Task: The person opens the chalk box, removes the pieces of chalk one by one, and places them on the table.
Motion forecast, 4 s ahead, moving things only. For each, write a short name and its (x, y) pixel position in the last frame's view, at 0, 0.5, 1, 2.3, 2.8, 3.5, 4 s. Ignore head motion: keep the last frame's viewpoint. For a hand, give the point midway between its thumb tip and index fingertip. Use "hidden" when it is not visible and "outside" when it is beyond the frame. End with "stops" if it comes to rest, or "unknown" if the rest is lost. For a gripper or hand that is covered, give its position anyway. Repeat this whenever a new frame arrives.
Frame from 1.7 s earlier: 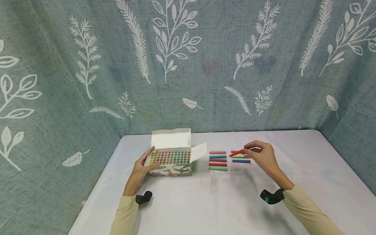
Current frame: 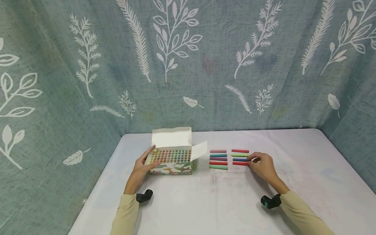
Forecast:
right hand: (240, 160) (223, 153) (198, 145) (156, 146) (151, 149) (147, 152) (147, 150)

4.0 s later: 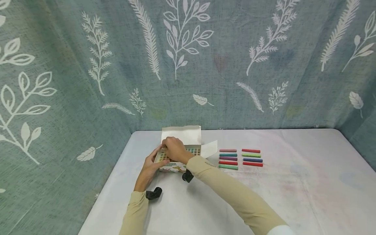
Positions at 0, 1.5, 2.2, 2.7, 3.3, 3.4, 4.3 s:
yellow chalk stick: hidden (171, 141) (184, 139) (196, 141) (210, 141) (214, 142) (243, 153)
right hand: (157, 148) (168, 138) (184, 136) (197, 138) (213, 139) (216, 140) (243, 152)

